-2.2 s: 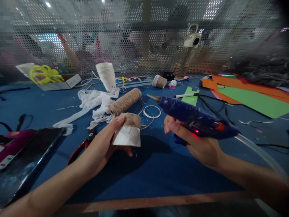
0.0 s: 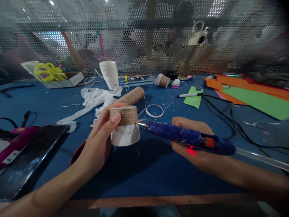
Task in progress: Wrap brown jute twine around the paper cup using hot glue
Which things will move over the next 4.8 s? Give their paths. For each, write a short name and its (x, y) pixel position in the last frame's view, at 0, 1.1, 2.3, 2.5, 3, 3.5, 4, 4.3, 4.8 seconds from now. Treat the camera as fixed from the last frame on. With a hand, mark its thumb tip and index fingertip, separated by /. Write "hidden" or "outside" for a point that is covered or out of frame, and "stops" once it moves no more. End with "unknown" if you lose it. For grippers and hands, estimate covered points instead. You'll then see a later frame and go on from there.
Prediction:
twine-wrapped paper cup: (125, 126) (125, 125) (136, 135) (136, 134) (135, 133) (137, 135) (139, 137) stops
blue hot glue gun: (188, 137) (187, 137) (180, 125) (180, 124) (178, 122) (178, 121) (177, 121) (177, 121) (179, 122)
left hand: (119, 113)/(123, 107) (118, 113)/(124, 106) (138, 119)/(139, 115) (136, 119)/(138, 115) (134, 119)/(136, 113) (135, 121)/(137, 114) (138, 122)/(141, 115) (137, 124)/(141, 115) (135, 126)/(141, 115)
right hand: (173, 140)/(185, 144) (173, 140)/(184, 143) (157, 131)/(158, 129) (155, 134)/(157, 133) (154, 133)/(158, 133) (155, 132)/(159, 131) (156, 133)/(160, 130) (156, 133)/(160, 132) (157, 134)/(161, 132)

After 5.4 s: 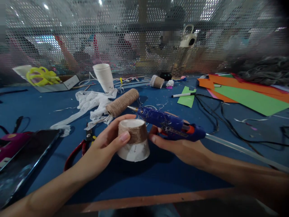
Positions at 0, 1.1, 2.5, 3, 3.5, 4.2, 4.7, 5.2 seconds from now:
twine-wrapped paper cup: (133, 140) (134, 142) (135, 142) (139, 132) stops
blue hot glue gun: (170, 124) (169, 129) (163, 128) (167, 125) (170, 122) (167, 128) (169, 126) (167, 131)
left hand: (128, 130)/(134, 118) (131, 125)/(140, 126) (134, 128)/(137, 124) (122, 118)/(124, 121) (123, 120)/(122, 129) (128, 126)/(124, 138) (122, 120)/(121, 128) (125, 126)/(125, 137)
right hand: (150, 136)/(155, 134) (149, 135)/(153, 133) (144, 158)/(142, 123) unknown

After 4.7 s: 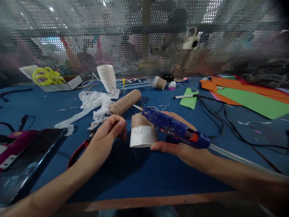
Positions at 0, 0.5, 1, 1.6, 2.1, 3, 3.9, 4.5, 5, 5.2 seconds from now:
twine-wrapped paper cup: (143, 130) (142, 132) (142, 133) (143, 130) (143, 130) (143, 130) (140, 135) (134, 132) (133, 136) (129, 141)
blue hot glue gun: (173, 127) (171, 132) (169, 133) (172, 131) (172, 131) (171, 131) (164, 134) (172, 124) (170, 125) (169, 128)
left hand: (125, 120)/(125, 128) (128, 126)/(128, 137) (128, 130)/(127, 138) (129, 125)/(124, 138) (130, 124)/(123, 145) (131, 123)/(127, 137) (138, 127)/(135, 123) (130, 123)/(135, 118) (131, 124)/(135, 117) (129, 121)/(136, 121)
right hand: (149, 149)/(154, 119) (148, 154)/(153, 125) (148, 154)/(156, 134) (149, 152)/(154, 124) (149, 151)/(154, 125) (149, 152)/(155, 129) (145, 152)/(156, 136) (151, 135)/(153, 123) (150, 133)/(152, 130) (151, 135)/(153, 132)

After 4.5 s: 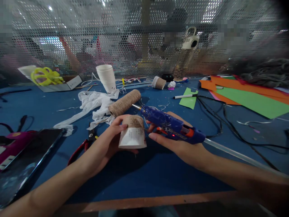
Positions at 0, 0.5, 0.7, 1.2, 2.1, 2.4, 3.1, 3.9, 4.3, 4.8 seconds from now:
twine-wrapped paper cup: (133, 132) (132, 137) (129, 142) (130, 142) (128, 135) (123, 130) (122, 131) (122, 131) (122, 132) (119, 132)
blue hot glue gun: (171, 124) (169, 125) (168, 128) (170, 124) (190, 121) (179, 136) (181, 136) stops
left hand: (129, 124)/(134, 118) (130, 124)/(134, 117) (128, 121)/(135, 121) (133, 122)/(138, 123) (129, 125)/(132, 120) (124, 120)/(128, 115) (126, 123)/(124, 114) unknown
right hand: (150, 135)/(153, 124) (149, 134)/(151, 130) (150, 135)/(152, 132) (151, 132)/(152, 131) (162, 125)/(168, 127) (159, 139)/(175, 142) (163, 139)/(176, 142) (166, 140)/(178, 143) stops

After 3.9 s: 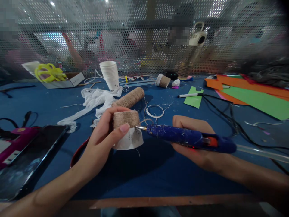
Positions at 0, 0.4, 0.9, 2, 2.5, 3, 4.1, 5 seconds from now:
twine-wrapped paper cup: (127, 129) (127, 130) (124, 130) (119, 123) (135, 139) (134, 136) (134, 136) (138, 138)
blue hot glue gun: (189, 137) (190, 137) (189, 137) (196, 134) (178, 121) (176, 122) (176, 121) (174, 123)
right hand: (172, 140)/(186, 142) (173, 140)/(187, 143) (174, 140)/(187, 142) (171, 137)/(180, 141) (157, 125)/(157, 130) (153, 137)/(167, 136) (153, 133)/(166, 136) (153, 135)/(165, 134)

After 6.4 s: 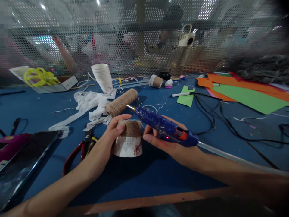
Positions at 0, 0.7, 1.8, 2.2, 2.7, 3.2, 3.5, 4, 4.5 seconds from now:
twine-wrapped paper cup: (129, 138) (126, 136) (124, 135) (123, 135) (118, 133) (115, 132) (115, 130) stops
blue hot glue gun: (164, 126) (171, 127) (192, 142) (178, 135) (180, 139) (178, 146) (176, 148) (175, 145) (175, 149)
left hand: (127, 122)/(130, 119) (127, 118)/(132, 118) (122, 121)/(125, 114) (121, 120)/(124, 114) (113, 120)/(119, 110) (109, 120)/(113, 108) (112, 121)/(112, 109) (110, 122)/(110, 109) (115, 124)/(112, 109)
right hand: (143, 138)/(155, 138) (147, 137)/(157, 136) (152, 158)/(156, 151) (147, 151)/(160, 150) (155, 143)/(167, 145) (160, 149)/(170, 150) (160, 149)/(171, 150) (159, 147)/(171, 147) (161, 147)/(172, 148)

